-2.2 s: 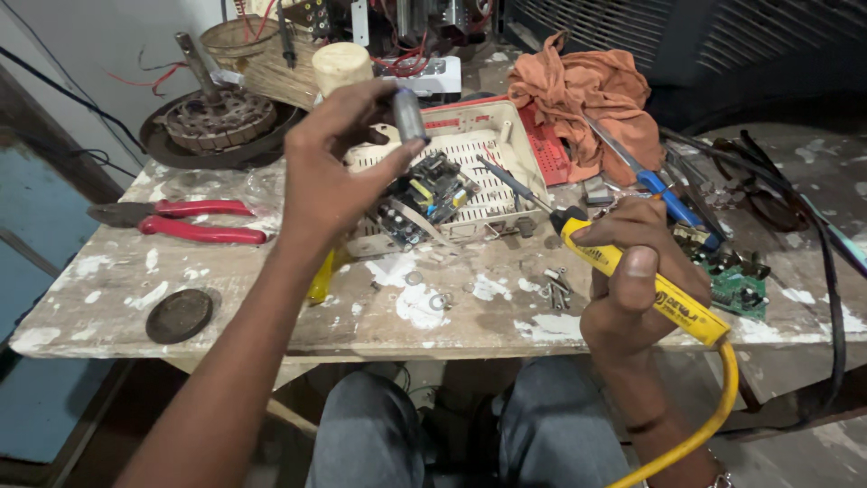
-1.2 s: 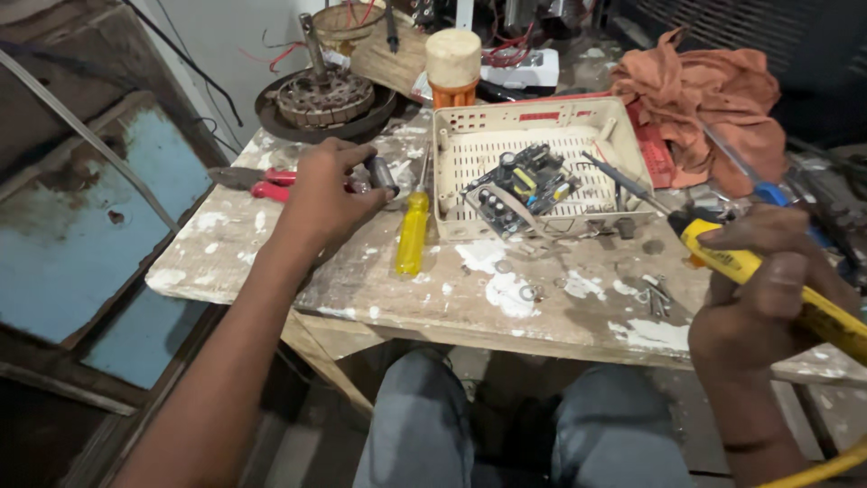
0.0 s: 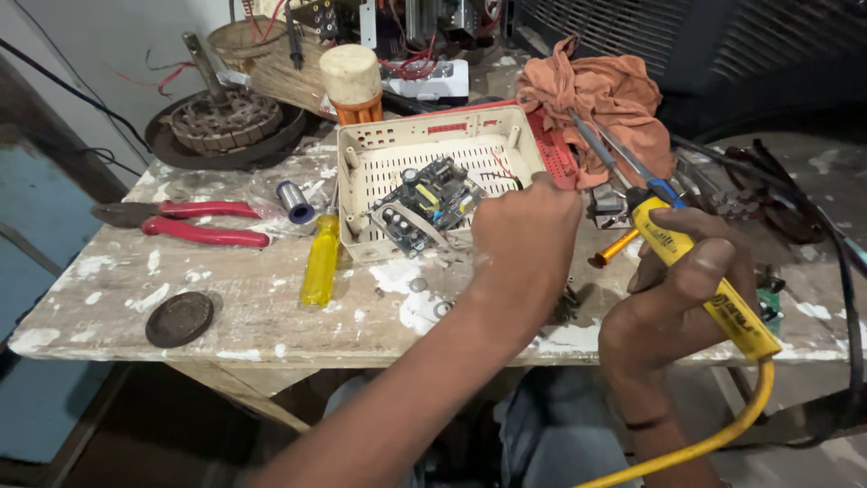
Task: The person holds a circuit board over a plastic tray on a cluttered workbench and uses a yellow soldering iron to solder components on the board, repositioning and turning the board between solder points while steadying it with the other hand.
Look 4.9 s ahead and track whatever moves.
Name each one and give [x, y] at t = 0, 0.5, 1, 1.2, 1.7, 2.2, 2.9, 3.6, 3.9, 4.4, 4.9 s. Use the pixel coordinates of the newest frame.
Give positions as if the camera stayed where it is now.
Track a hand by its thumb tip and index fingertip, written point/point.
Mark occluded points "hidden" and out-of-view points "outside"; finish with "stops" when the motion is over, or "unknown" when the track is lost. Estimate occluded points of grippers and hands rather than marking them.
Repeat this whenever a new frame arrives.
yellow soldering iron: [675, 245] [664, 239] [641, 217] [602, 189] [551, 161] [549, 154] [565, 148] [563, 145] [562, 147] [555, 155] [554, 152]
dark circuit board: [427, 203] [427, 203] [427, 203] [436, 199] [435, 183] [425, 158] [445, 149] stops
left hand: [548, 217]/[552, 224] [540, 253]/[538, 230] [459, 257]/[401, 174] [452, 243]/[393, 168] [444, 220]/[408, 169] [421, 197]/[400, 126] [425, 183]/[449, 113] [428, 180]/[462, 107] [430, 185]/[463, 110] [420, 189]/[465, 105] [424, 193]/[455, 105]
right hand: [717, 252]/[663, 232] [702, 241]/[651, 222] [645, 211]/[625, 193] [585, 195]/[591, 177] [519, 182]/[533, 151] [517, 175]/[534, 144] [526, 179]/[549, 136] [522, 180]/[550, 135] [521, 179]/[551, 133] [518, 185]/[540, 137] [519, 185]/[539, 138]

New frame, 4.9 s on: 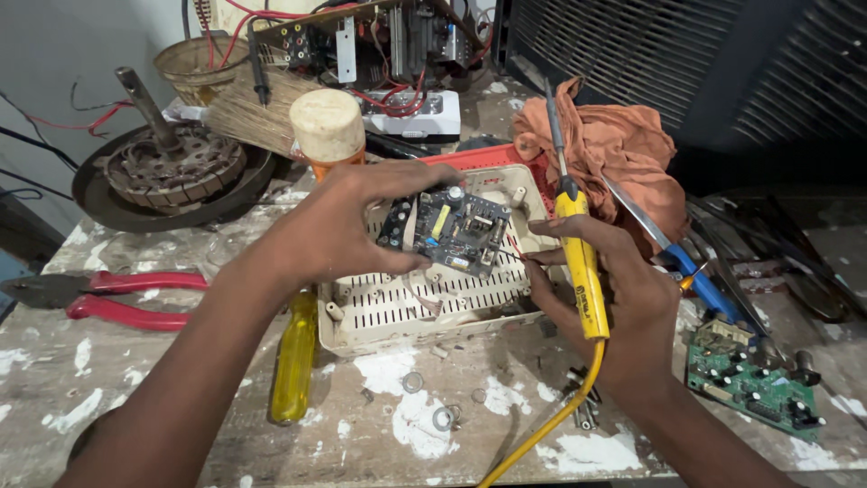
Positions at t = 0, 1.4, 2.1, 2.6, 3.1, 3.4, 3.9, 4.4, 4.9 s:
yellow soldering iron: [577, 240] [575, 242] [574, 241] [572, 239] [568, 242] [569, 242] [570, 241] [609, 254] [615, 376]
left hand: [419, 273]/[455, 171] [424, 268]/[436, 173] [431, 275]/[434, 176] [439, 278]/[440, 175] [447, 278]/[443, 177] [447, 275]/[439, 177] [446, 269]/[435, 171] [443, 265]/[430, 168] [447, 264]/[431, 165]
right hand: [533, 270]/[561, 225] [528, 269]/[556, 226] [528, 267]/[555, 224] [527, 267]/[552, 225] [526, 273]/[545, 228] [527, 269]/[550, 226] [530, 273]/[551, 233] [572, 271]/[592, 254] [602, 398]/[609, 386]

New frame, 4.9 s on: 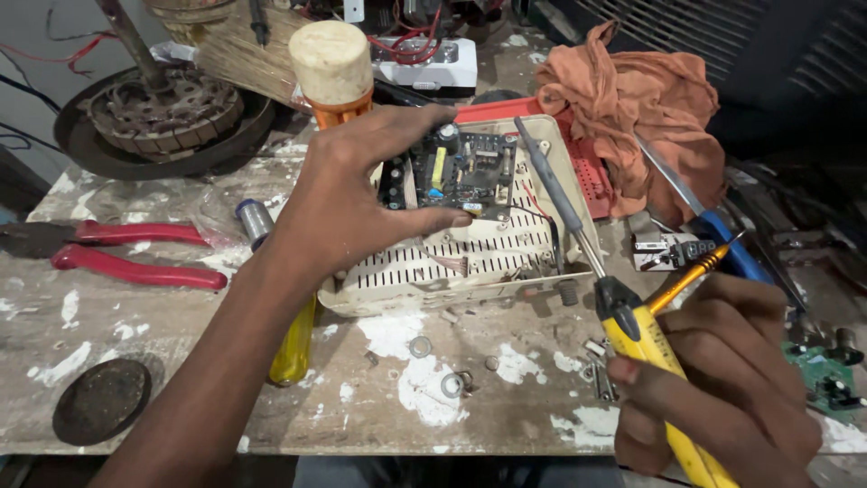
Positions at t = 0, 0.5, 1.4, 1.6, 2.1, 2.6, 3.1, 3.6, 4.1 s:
yellow soldering iron: [643, 346] [645, 382] [622, 415] [618, 415] [611, 410] [605, 408] stops
left hand: [459, 223]/[445, 110] [453, 233]/[450, 124] stops
right hand: [626, 368]/[637, 355] [610, 457]/[626, 412] [603, 439]/[630, 465] [602, 449]/[617, 464] [591, 453]/[604, 452] [587, 446]/[597, 451] [590, 448]/[589, 449] [588, 447]/[587, 448] [585, 444]/[587, 438]

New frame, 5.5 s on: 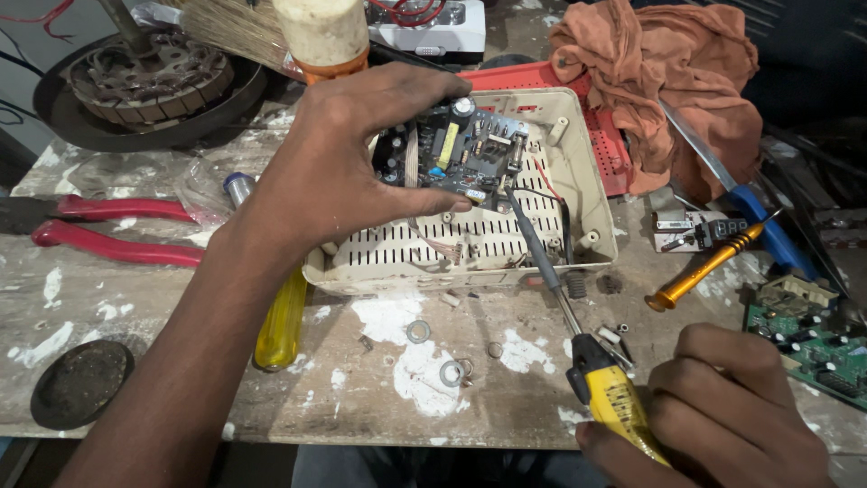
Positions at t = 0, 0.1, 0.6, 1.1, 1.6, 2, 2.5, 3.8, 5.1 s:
yellow soldering iron: [611, 393] [611, 393] [608, 396] [610, 402] [610, 399] [609, 401] [608, 407] [633, 402] [639, 387]
dark circuit board: [457, 152] [457, 152] [455, 152] [459, 152] [461, 153] [460, 154] [459, 156] [459, 155] [442, 169]
left hand: [457, 205]/[457, 87] [456, 207]/[457, 88] [456, 207]/[457, 91] [458, 205]/[461, 91] [459, 206]/[460, 88] [459, 207]/[460, 89] [459, 210]/[460, 92] [459, 209]/[456, 91] [448, 221]/[443, 104]
right hand: [590, 437]/[595, 436] [588, 437]/[593, 440] [598, 450]/[595, 442] [596, 442]/[611, 456] [604, 444]/[608, 453] [601, 445]/[612, 452] [608, 438]/[643, 453] [597, 432]/[610, 444] [606, 404]/[648, 373]

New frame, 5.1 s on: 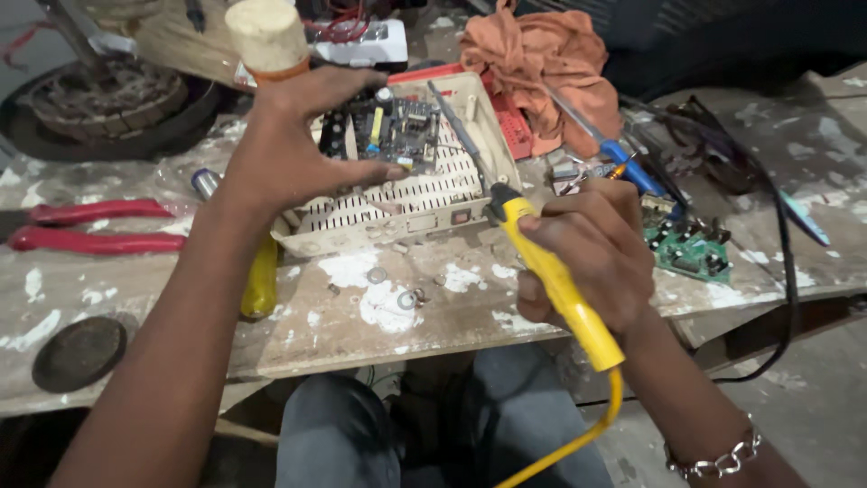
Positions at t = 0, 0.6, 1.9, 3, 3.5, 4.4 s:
yellow soldering iron: [532, 241] [596, 259] [576, 261] [557, 261] [557, 267] [551, 261]
right hand: [516, 261]/[535, 227] [564, 255]/[604, 224] [543, 274]/[605, 236] [528, 269]/[580, 233] [526, 268]/[578, 234] [521, 267]/[575, 230]

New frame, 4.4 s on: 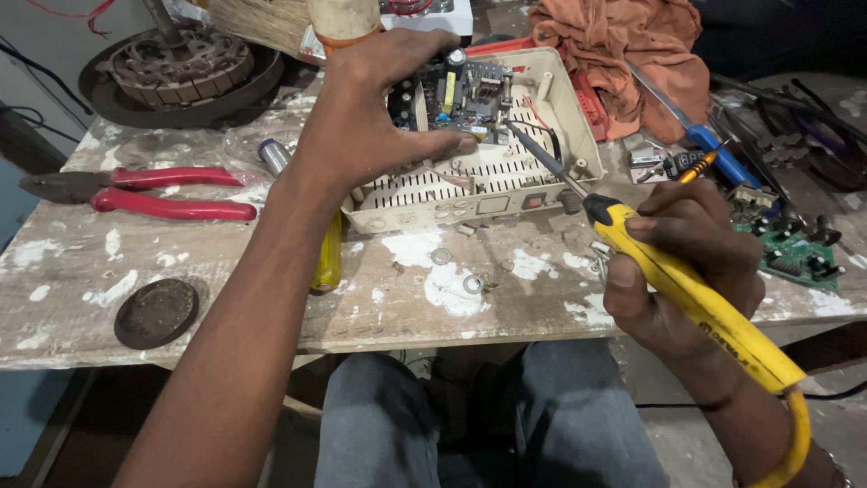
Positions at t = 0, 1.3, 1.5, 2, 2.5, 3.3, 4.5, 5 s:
right hand: [608, 256]/[677, 218] [605, 258]/[650, 225] [607, 261]/[668, 217] [606, 261]/[642, 228] [601, 269]/[635, 235] [598, 261]/[638, 230] [599, 261]/[642, 228] [599, 263]/[637, 233]

